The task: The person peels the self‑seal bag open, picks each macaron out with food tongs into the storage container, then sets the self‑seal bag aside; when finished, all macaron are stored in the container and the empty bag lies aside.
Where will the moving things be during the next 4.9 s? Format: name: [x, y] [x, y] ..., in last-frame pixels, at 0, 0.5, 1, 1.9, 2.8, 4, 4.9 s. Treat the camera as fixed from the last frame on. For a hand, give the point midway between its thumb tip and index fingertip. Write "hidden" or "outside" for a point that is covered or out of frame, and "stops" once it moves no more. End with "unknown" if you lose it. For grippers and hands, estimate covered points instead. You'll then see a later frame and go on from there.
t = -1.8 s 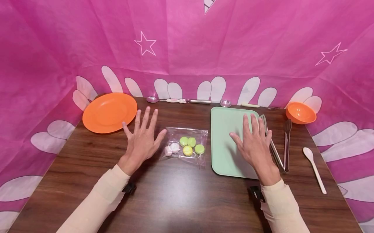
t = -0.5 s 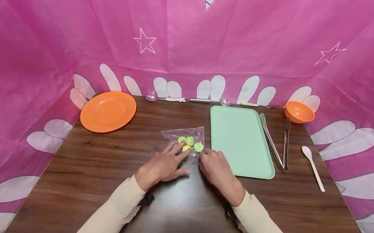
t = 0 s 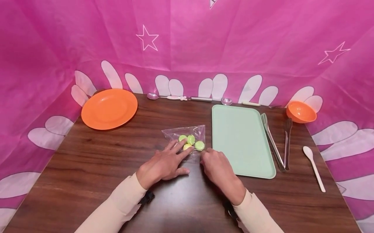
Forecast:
clear self-seal plastic bag: [185, 142] [185, 143] [186, 143] [186, 143] [187, 143] [187, 141] [174, 140]
green macaron: [200, 146] [200, 146] [200, 146] [200, 146] [200, 146] [200, 146] [185, 145]
green macaron: [191, 139] [191, 139] [191, 139] [191, 139] [191, 139] [191, 139] [177, 136]
green macaron: [183, 138] [183, 138] [183, 138] [183, 138] [183, 138] [183, 138] [170, 136]
yellow macaron: [188, 148] [188, 148] [188, 148] [188, 148] [188, 148] [188, 148] [173, 147]
left hand: [195, 160] [194, 160] [194, 160] [194, 160] [193, 160] [185, 148] [170, 145]
right hand: [208, 163] [213, 162] [212, 150] [217, 142] [219, 133] [287, 141] [289, 147]

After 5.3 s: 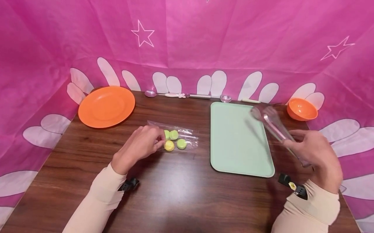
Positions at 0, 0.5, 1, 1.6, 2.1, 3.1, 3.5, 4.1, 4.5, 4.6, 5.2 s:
metal food tongs: [279, 133] [227, 142] [209, 146] [214, 138] [242, 120] [214, 143] [200, 139] [207, 138] [243, 121] [250, 119] [250, 122]
green macaron: [182, 144] [182, 144] [182, 144] [190, 134] [227, 107] [224, 109] stops
green macaron: [174, 135] [174, 135] [174, 135] [174, 135] [174, 135] [174, 135] [174, 135] [181, 133] [228, 106] [234, 105] [236, 109]
right hand: [290, 139] [246, 151] [227, 154] [234, 146] [253, 128] [232, 150] [217, 145] [222, 145] [256, 130] [261, 129] [263, 131]

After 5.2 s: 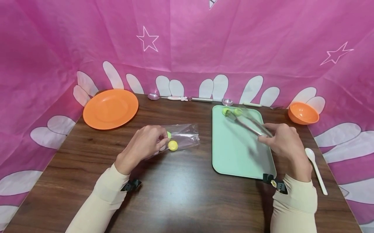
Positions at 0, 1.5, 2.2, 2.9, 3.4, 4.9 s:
metal food tongs: [251, 124] [219, 136] [265, 125] [227, 143] [198, 143] [246, 128]
green macaron: [169, 135] [169, 135] [169, 135] [169, 135] [174, 137] [224, 119]
yellow macaron: [173, 146] [194, 132] [251, 113] stops
right hand: [264, 134] [235, 145] [278, 133] [244, 150] [216, 149] [261, 137]

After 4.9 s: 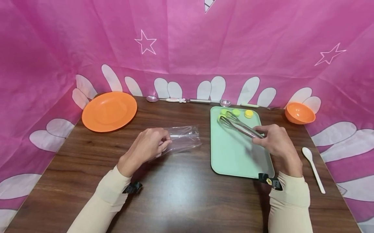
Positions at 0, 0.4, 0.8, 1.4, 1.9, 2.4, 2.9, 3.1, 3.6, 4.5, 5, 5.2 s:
clear self-seal plastic bag: [176, 140] [176, 141] [175, 141] [182, 144] [180, 142] [179, 139] [178, 140] [178, 140] [179, 141] [182, 146] [177, 139] [176, 141]
metal food tongs: [243, 128] [240, 131] [211, 144] [188, 149] [200, 145] [244, 129] [255, 130] [256, 128] [214, 144] [190, 150] [217, 138] [244, 130]
pale pink macaron: hidden hidden hidden hidden [177, 142] [221, 120] [235, 121] stops
pale pink macaron: hidden hidden hidden hidden [165, 152] [165, 152] [165, 152] [165, 152] [165, 152] [182, 140] [191, 134] [220, 122]
right hand: [258, 136] [255, 138] [228, 150] [207, 154] [219, 150] [261, 138] [271, 140] [271, 139] [232, 150] [206, 153] [236, 146] [259, 139]

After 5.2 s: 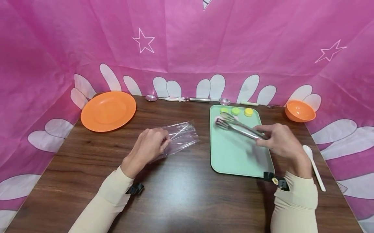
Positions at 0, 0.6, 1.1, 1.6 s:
metal food tongs: [244, 129] [266, 129] [287, 133] [280, 139]
pale pink macaron: [219, 120] [246, 121] stops
right hand: [259, 138] [283, 141] [299, 137] [292, 150]

